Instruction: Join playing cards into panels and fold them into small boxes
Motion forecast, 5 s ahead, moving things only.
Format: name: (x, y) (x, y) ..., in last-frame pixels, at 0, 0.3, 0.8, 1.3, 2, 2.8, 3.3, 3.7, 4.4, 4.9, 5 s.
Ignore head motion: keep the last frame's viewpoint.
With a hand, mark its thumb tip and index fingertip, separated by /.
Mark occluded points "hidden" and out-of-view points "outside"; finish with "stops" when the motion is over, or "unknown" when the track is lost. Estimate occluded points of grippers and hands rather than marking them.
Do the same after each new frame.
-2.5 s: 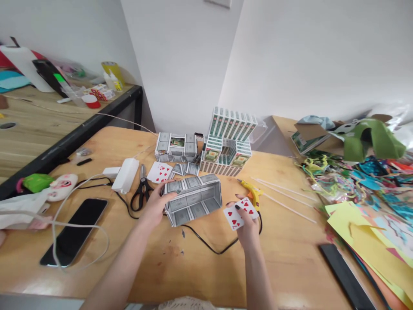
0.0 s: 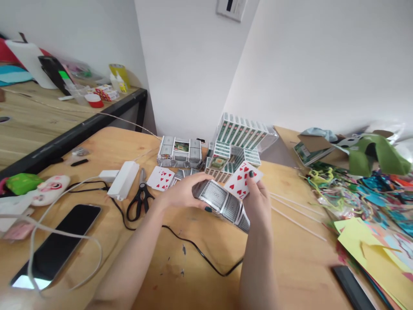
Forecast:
open box made of playing cards: (223, 205) (221, 206) (221, 210) (219, 209) (223, 212) (225, 212) (220, 205) (219, 200) (211, 195) (203, 196) (203, 196)
seven of hearts playing card: (243, 179) (234, 177) (227, 177) (224, 178) (225, 184) (226, 182) (225, 177) (231, 175) (223, 179) (215, 181) (214, 181)
left hand: (209, 208)/(215, 180) (203, 209)/(213, 185) (202, 213)/(213, 189) (203, 213)/(211, 189) (204, 216)/(215, 188) (206, 215)/(216, 189) (206, 211)/(213, 183) (211, 210)/(215, 180) (209, 203)/(209, 176) (207, 195)/(203, 175) (208, 194)/(203, 176)
right hand: (246, 175)/(241, 173) (238, 175)/(236, 173) (231, 178)/(232, 178) (226, 178)/(230, 181) (229, 184)/(231, 185) (226, 188)/(232, 187) (220, 192)/(229, 172) (222, 185)/(227, 177) (212, 200)/(215, 181) (203, 201)/(208, 180) (204, 201)/(208, 181)

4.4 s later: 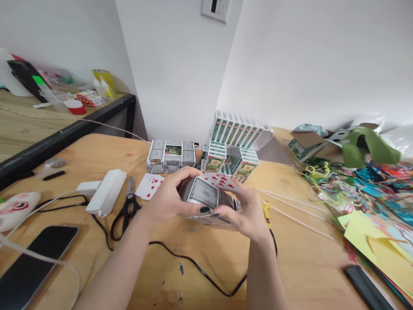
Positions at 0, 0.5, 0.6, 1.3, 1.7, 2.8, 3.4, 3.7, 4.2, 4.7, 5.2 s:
open box made of playing cards: (208, 201) (199, 204) (199, 204) (205, 194) (198, 191) (224, 147) (215, 151) (211, 149) (224, 159) (243, 152) (247, 151)
seven of hearts playing card: (221, 182) (211, 185) (211, 185) (189, 209) (187, 216) (212, 195) (223, 192) (223, 191) (212, 212) hidden hidden
left hand: (206, 211)/(204, 180) (204, 202)/(198, 179) (204, 201)/(197, 180) (181, 191)/(175, 202) (180, 201)/(177, 217) (196, 188)/(196, 198) (211, 200)/(213, 203) (209, 198)/(208, 204) (200, 204)/(197, 205) (209, 208)/(208, 166) (205, 192)/(202, 160)
right hand: (210, 208)/(211, 185) (200, 209)/(203, 185) (201, 209)/(204, 185) (201, 211)/(182, 203) (207, 208)/(194, 209) (219, 192)/(223, 202) (236, 183)/(239, 185) (237, 181)/(237, 181) (244, 181)/(223, 177) (244, 183)/(247, 163) (248, 179)/(250, 165)

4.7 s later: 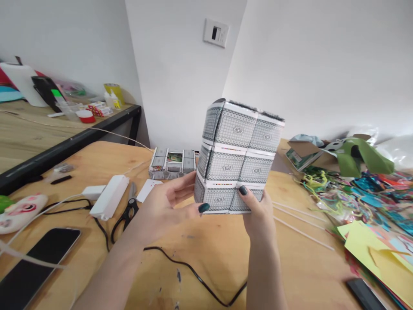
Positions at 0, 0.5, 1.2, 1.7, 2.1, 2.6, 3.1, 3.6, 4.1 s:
open box made of playing cards: (237, 158) (241, 158) (243, 163) (238, 167) stops
left hand: (206, 207)/(207, 171) (203, 194)/(201, 165) (205, 191)/(206, 176) (206, 193)/(205, 194) (205, 193)/(205, 192) (205, 194)/(206, 191) (205, 192)/(205, 181) (208, 193)/(217, 182) (208, 194)/(217, 187)
right hand: (239, 187)/(243, 169) (243, 184)/(245, 171) (244, 183)/(246, 173) (243, 184)/(245, 177) (242, 185)/(244, 178) (241, 185)/(245, 178) stops

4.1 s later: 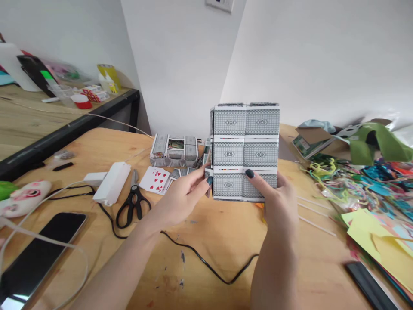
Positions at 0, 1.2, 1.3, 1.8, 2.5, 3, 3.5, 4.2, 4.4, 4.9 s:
open box made of playing cards: (245, 152) (238, 152) (238, 152) (247, 147) (247, 148) (248, 147) (255, 144) (264, 141) (255, 144) (240, 148)
left hand: (210, 181)/(220, 173) (203, 179)/(208, 187) (202, 179)/(207, 188) (208, 179)/(213, 172) (208, 177)/(213, 187) (206, 180)/(210, 167) (208, 177)/(211, 178) (217, 184)/(222, 169) (218, 179)/(214, 169) (218, 184)/(216, 167)
right hand: (248, 170)/(253, 162) (238, 172)/(246, 167) (237, 172)/(245, 167) (245, 167)/(254, 163) (245, 167)/(252, 164) (246, 167)/(252, 162) (249, 166)/(257, 163) (260, 165)/(263, 159) (257, 166)/(257, 159) (244, 172)/(246, 158)

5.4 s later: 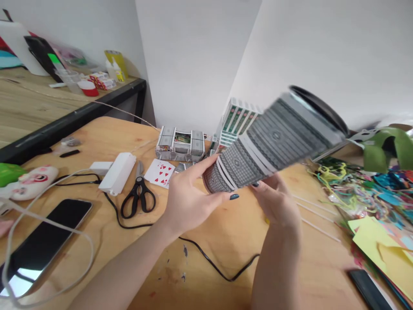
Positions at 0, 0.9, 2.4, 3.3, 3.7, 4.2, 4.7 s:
open box made of playing cards: (271, 142) (239, 160) (217, 191) (214, 183) (196, 177) (193, 175) (186, 167)
left hand: (232, 194)/(223, 155) (221, 186)/(217, 153) (212, 207)/(215, 178) (206, 197)/(213, 169) (190, 196)/(196, 159) (178, 192)/(182, 153) (165, 179)/(163, 142)
right hand: (252, 179)/(252, 162) (246, 176)/(257, 156) (218, 207)/(219, 178) (230, 200)/(235, 168) (220, 210)/(229, 164) (216, 205)/(224, 168) (222, 197)/(224, 172)

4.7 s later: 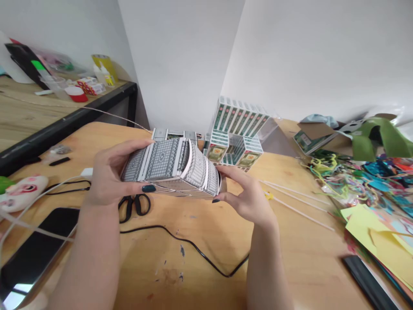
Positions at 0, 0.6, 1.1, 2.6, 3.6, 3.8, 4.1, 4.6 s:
open box made of playing cards: (174, 168) (182, 160) (180, 151) (190, 176) (198, 203) (196, 197) (202, 192) (202, 203)
red hearts playing card: (146, 172) (146, 172) (146, 172) (146, 172) (146, 172) (146, 172) (146, 172) (158, 172)
left hand: (153, 181)/(149, 145) (140, 139)/(144, 136) (139, 136)/(143, 132) unknown
right hand: (213, 195)/(214, 170) (230, 175)/(224, 158) (222, 186)/(211, 166) (237, 168)/(231, 187) (212, 180)/(213, 170) (217, 177)/(215, 161) (212, 179)/(219, 159) (224, 173)/(222, 171)

